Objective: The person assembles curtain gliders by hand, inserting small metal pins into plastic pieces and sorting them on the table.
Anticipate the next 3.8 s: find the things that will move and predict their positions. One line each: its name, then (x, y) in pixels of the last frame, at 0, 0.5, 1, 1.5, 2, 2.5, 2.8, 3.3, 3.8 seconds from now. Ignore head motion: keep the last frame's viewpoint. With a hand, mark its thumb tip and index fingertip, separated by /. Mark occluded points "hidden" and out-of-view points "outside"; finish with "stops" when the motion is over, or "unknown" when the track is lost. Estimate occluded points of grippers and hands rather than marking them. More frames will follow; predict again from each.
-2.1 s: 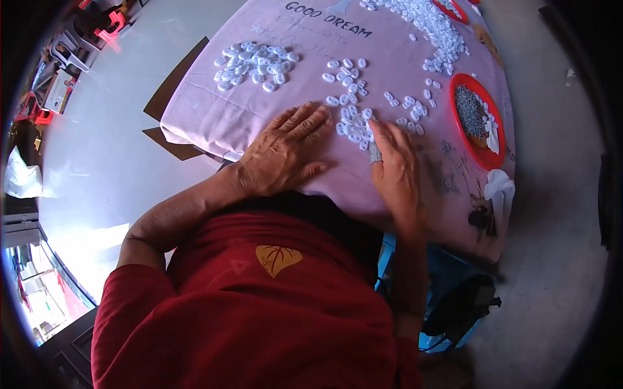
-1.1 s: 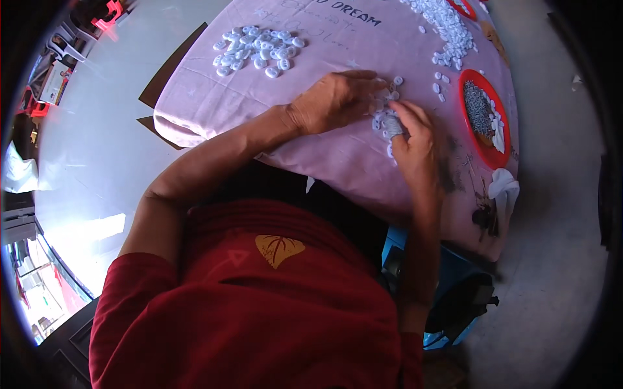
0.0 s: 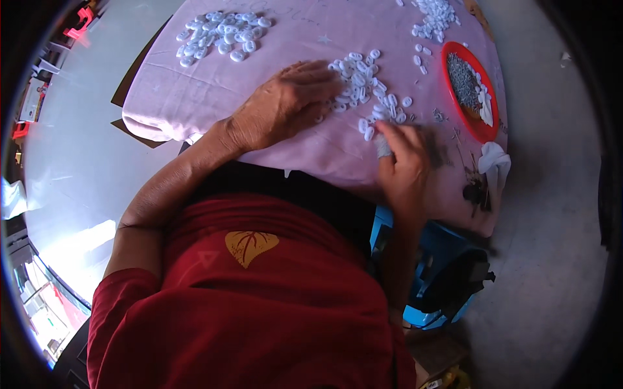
heap of white plastic pieces: (362, 84) (355, 80) (359, 74) (338, 64) (386, 94) (386, 94) (351, 83) (344, 77) (344, 77)
left hand: (324, 109)/(340, 86) (358, 147)/(379, 130) (343, 112)/(358, 102) (377, 120)/(383, 114) (380, 99)/(385, 92) (322, 120)/(331, 111) (322, 77)/(331, 65) (353, 126)/(366, 118) (358, 115)/(372, 104)
right hand: (397, 143)/(388, 123) (392, 158)/(390, 139) (429, 127)/(427, 110) (433, 142)/(431, 126) (428, 141)/(427, 124) (403, 144)/(400, 127) (377, 142)/(369, 123) (427, 162)/(425, 143) (417, 151)/(417, 136)

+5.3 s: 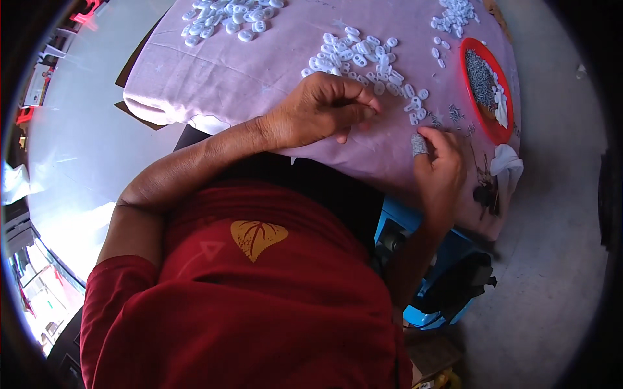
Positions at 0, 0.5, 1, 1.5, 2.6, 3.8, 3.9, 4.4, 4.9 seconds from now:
small white plastic glider insert: hidden hidden hidden hidden (375, 112) (375, 121) (374, 120) (372, 122) (372, 125)
small metal pin: hidden hidden hidden (431, 144) (383, 118) (379, 127) stops
right hand: (428, 144)/(429, 129) (436, 145)/(439, 136) (443, 154)/(445, 141) (443, 156)/(443, 142) (393, 134)/(392, 120) (385, 136)/(389, 125) (386, 137)/(390, 125) (386, 138)/(388, 127) (382, 134)/(386, 126)

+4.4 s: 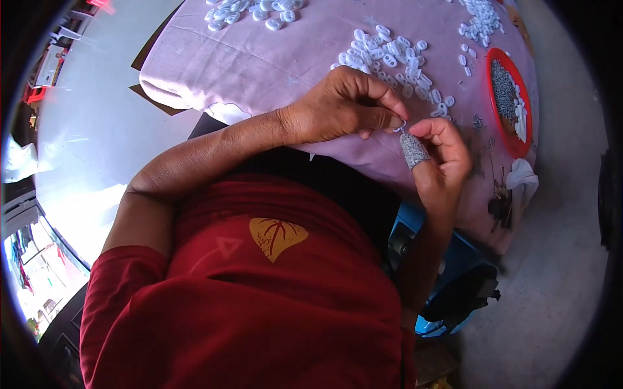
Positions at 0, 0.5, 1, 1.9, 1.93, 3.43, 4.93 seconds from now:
small white plastic glider insert: (400, 124) (399, 128) (399, 126) (399, 119) (399, 118) hidden (398, 107)
left hand: (396, 123)/(407, 119) (397, 124)/(408, 121) (396, 120)/(405, 120) (397, 115)/(403, 114) (397, 114)/(403, 113) (394, 118)/(400, 117) (390, 101)/(398, 102)
right hand: (411, 142)/(415, 131) (408, 138)/(413, 130) (411, 135)/(412, 122) (418, 134)/(417, 120) (425, 136)/(424, 122) (403, 132)/(405, 122) (410, 129)/(412, 108)

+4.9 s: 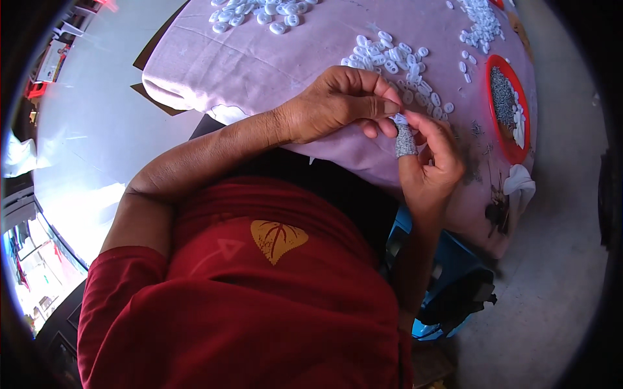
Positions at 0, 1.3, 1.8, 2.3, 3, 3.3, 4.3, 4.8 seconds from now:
white oval glider shell: (400, 120) (411, 122) (409, 119) (410, 118) (405, 108) (404, 110) (398, 126) (398, 123)
left hand: (390, 107)/(399, 109) (396, 115)/(399, 113) (394, 113)/(400, 111) (395, 110)/(400, 110) (396, 105)/(397, 109) (395, 103)/(399, 107) (399, 114)/(392, 127) (394, 117)/(397, 124)
right hand: (410, 135)/(412, 114) (417, 132)/(417, 117) (416, 128)/(415, 111) (417, 128)/(415, 111) (412, 123)/(410, 102) (395, 128)/(411, 101) (403, 134)/(408, 108) (407, 135)/(404, 106)

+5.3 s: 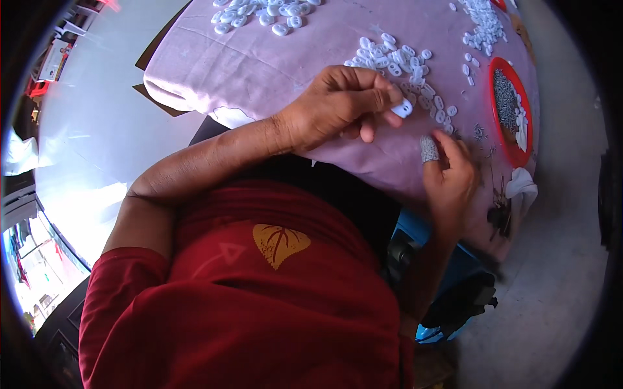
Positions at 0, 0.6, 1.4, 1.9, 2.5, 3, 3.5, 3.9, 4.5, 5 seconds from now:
white oval glider shell: (402, 108) (402, 114) (404, 127) outside hidden hidden hidden hidden hidden hidden
left hand: (391, 98)/(398, 106) (397, 100)/(396, 111) (395, 118)/(398, 125) (275, 5)/outside (334, 52)/(340, 39) (375, 93)/(376, 79) (362, 73)/(372, 62) (368, 95)/(379, 84) (407, 102)/(414, 89) (432, 136)/(434, 132)
right hand: (435, 148)/(438, 128) (403, 135)/(421, 104) (405, 132)/(411, 112) (449, 160)/(451, 141) (465, 170)/(468, 149) (468, 155)/(468, 137) (464, 143)/(464, 129) (464, 157)/(466, 145) (449, 156)/(452, 142) (455, 166)/(459, 156)

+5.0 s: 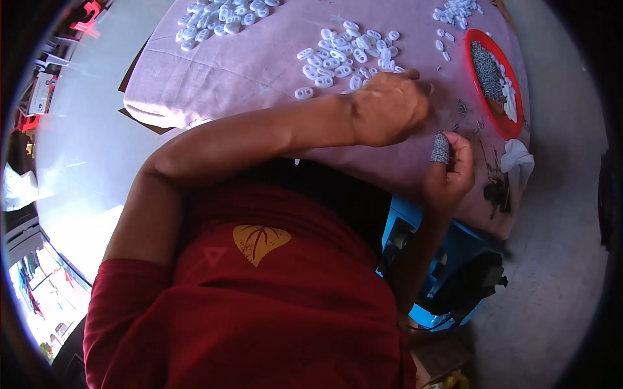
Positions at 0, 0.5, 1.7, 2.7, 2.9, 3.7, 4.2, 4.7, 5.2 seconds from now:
small white plastic glider insert: hidden (419, 115) (394, 119) (394, 115) (394, 115) (394, 116) (381, 107) (380, 114) (371, 106)
small metal pin: (439, 130) hidden (400, 124) (398, 124) (398, 123) (397, 124) (385, 115) (383, 120) (378, 114)
left hand: (410, 118)/(413, 113) (420, 108)/(422, 111) (388, 117)/(392, 117) (391, 113)/(390, 124) (391, 114)/(392, 125) (390, 116)/(394, 123) (377, 108)/(379, 115) (377, 116)/(379, 121) (370, 107)/(369, 116)
right hand: (441, 145)/(444, 135) (437, 144)/(443, 135) (407, 138)/(411, 123) (408, 143)/(416, 122) (404, 143)/(413, 123) (403, 143)/(411, 123) (390, 130)/(398, 113) (391, 132)/(393, 121) (401, 129)/(400, 117)

